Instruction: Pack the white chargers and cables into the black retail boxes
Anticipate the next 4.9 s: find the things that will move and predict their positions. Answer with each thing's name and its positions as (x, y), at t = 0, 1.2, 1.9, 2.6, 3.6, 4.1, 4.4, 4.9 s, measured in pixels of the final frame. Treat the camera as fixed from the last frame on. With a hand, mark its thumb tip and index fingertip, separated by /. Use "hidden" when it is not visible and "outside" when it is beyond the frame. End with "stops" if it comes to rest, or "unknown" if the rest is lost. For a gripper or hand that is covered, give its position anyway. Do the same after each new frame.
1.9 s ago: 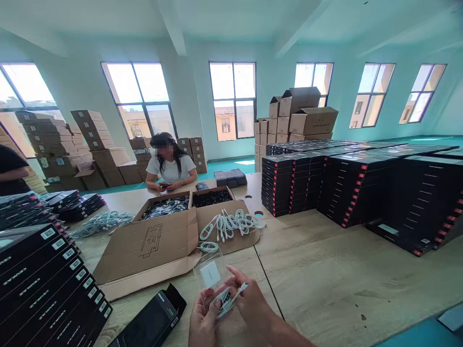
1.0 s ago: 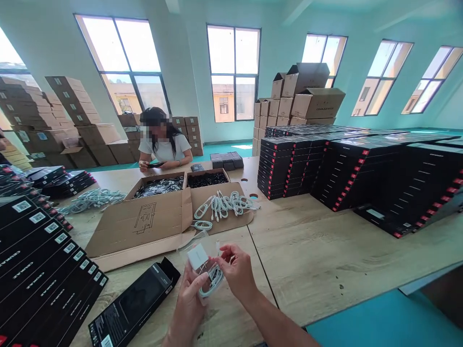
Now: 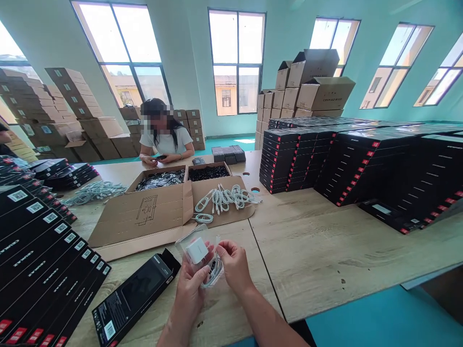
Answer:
clear tray with white charger: (200, 256) (197, 258) (195, 260) (187, 260) (196, 266) (196, 261) (207, 264) (200, 260)
coiled white cable: (212, 272) (206, 280) (204, 281) (197, 286) (205, 291) (205, 283) (215, 290) (208, 283)
left hand: (209, 263)/(201, 241) (201, 269)/(196, 241) (199, 270)/(192, 241) (186, 273)/(185, 239) (200, 279)/(194, 243) (204, 276)/(203, 243) (211, 276)/(207, 243) (204, 272)/(200, 240)
right hand: (216, 246)/(215, 250) (216, 271)/(203, 245) (212, 255)/(202, 243) (205, 279)/(203, 248) (205, 253)/(200, 250) (212, 246)/(209, 247) (215, 248)/(214, 245) (211, 242)/(205, 234)

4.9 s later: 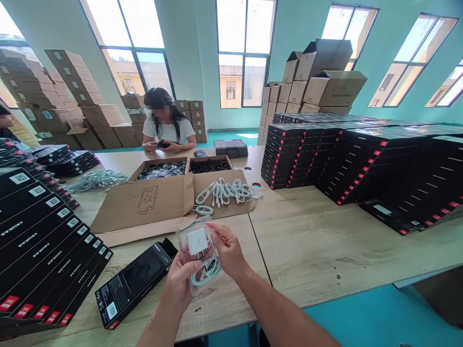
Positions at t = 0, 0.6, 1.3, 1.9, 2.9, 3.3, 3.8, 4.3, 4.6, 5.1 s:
clear tray with white charger: (200, 250) (194, 249) (186, 246) (172, 272) (151, 319) (165, 308) (180, 285) (227, 240) (217, 223) (210, 224)
coiled white cable: (206, 272) (201, 269) (195, 264) (184, 295) outside (180, 337) (189, 313) (220, 260) (199, 236) (195, 236)
black retail box: (135, 281) (135, 281) (135, 281) (135, 281) (135, 281) (135, 281) (135, 281) (144, 280) (162, 267) (174, 248)
left hand: (203, 261)/(200, 230) (199, 257)/(192, 229) (192, 252)/(187, 230) (175, 277)/(168, 247) (157, 320)/(142, 289) (175, 309)/(162, 277) (183, 290)/(178, 261) (170, 266)/(165, 246) (177, 269)/(182, 233) (189, 256)/(186, 217)
right hand: (210, 233)/(205, 225) (205, 231)/(198, 223) (203, 239)/(195, 229) (199, 244)/(192, 238) (177, 278)/(168, 272) (183, 272)/(174, 263) (199, 249)/(193, 239) (239, 232)/(243, 226) (232, 225)/(236, 212) (222, 226)/(224, 208)

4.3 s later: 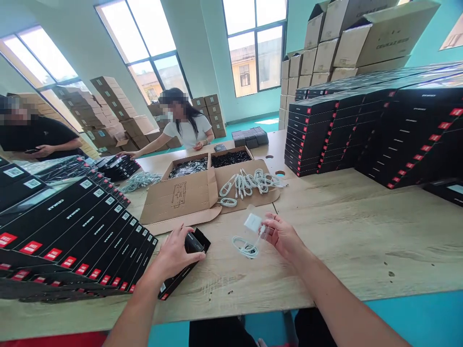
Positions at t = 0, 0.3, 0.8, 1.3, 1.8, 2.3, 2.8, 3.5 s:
clear tray with white charger: (251, 229) (239, 213) (232, 214) (228, 206) hidden hidden hidden hidden
coiled white cable: (246, 248) (224, 226) (219, 226) hidden hidden hidden hidden hidden
black retail box: (182, 262) (195, 253) (203, 236) (226, 225) (226, 229) (235, 267) (245, 296) (247, 302)
left hand: (201, 252)/(196, 234) (208, 254)/(209, 223) (217, 243)/(210, 209) (239, 232)/(210, 205) (221, 224)/(205, 209) (222, 236)/(216, 227) (230, 269)/(223, 250) (233, 282)/(236, 263)
right hand: (263, 221)/(267, 215) (255, 215)/(258, 201) (244, 216)/(244, 199) (234, 219)/(220, 207) (238, 201)/(234, 195) (245, 224)/(240, 224) (248, 252)/(247, 245) (248, 266)/(249, 272)

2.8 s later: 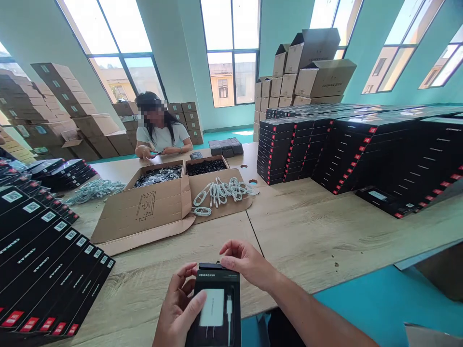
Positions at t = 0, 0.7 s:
left hand: (201, 284)/(195, 265) (203, 298)/(208, 277)
right hand: (220, 262)/(219, 256) (219, 278)/(220, 285)

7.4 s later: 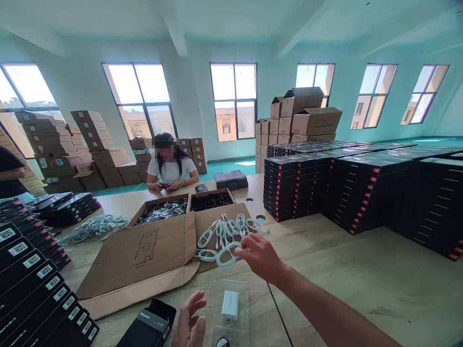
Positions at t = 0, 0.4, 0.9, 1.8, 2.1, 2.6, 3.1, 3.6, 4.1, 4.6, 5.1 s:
clear tray with white charger: (229, 313) (229, 313) (229, 313) (229, 313) (229, 313) (229, 313) (229, 313) (229, 313) (229, 313) (229, 313) (226, 289)
coiled white cable: (229, 254) (224, 297) (224, 312) (217, 317) (218, 315) (212, 318) (221, 335) (222, 328) (210, 324) (258, 294) (246, 291)
right hand: (241, 247)/(237, 251) (232, 277)/(226, 269) (225, 283)/(225, 298) (232, 318)/(237, 333) (231, 292)/(217, 278) (246, 270)/(243, 285) (242, 333)/(236, 323) (227, 299)/(225, 298) (227, 335)/(211, 299) (255, 249)/(247, 272) (251, 262)/(241, 260)

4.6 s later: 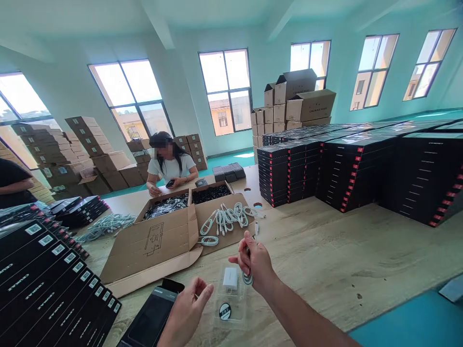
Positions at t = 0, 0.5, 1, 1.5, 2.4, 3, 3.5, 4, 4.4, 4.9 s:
clear tray with white charger: (230, 291) (219, 264) (198, 271) (204, 268) (193, 268) (196, 273) (196, 278) (197, 278) (201, 281) (200, 276)
coiled white cable: (249, 265) (241, 265) (222, 283) (226, 285) (215, 285) (214, 297) (215, 298) (215, 298) (217, 300) (215, 295)
left hand: (217, 283)/(209, 297) (225, 277)/(220, 271) (216, 277)/(214, 269) (220, 278)/(217, 272) (209, 277)/(207, 263) (211, 284)/(207, 268) (211, 286)/(210, 268) (212, 287)/(210, 269) (211, 290)/(210, 263) (208, 289)/(207, 261)
right hand: (245, 230)/(240, 250) (243, 242)/(236, 242) (221, 276)/(219, 251) (221, 273)/(218, 259) (227, 265)/(228, 266) (213, 273)/(206, 275) (218, 266)/(215, 272) (217, 269)/(213, 272) (224, 289)/(212, 267) (221, 271)/(209, 264)

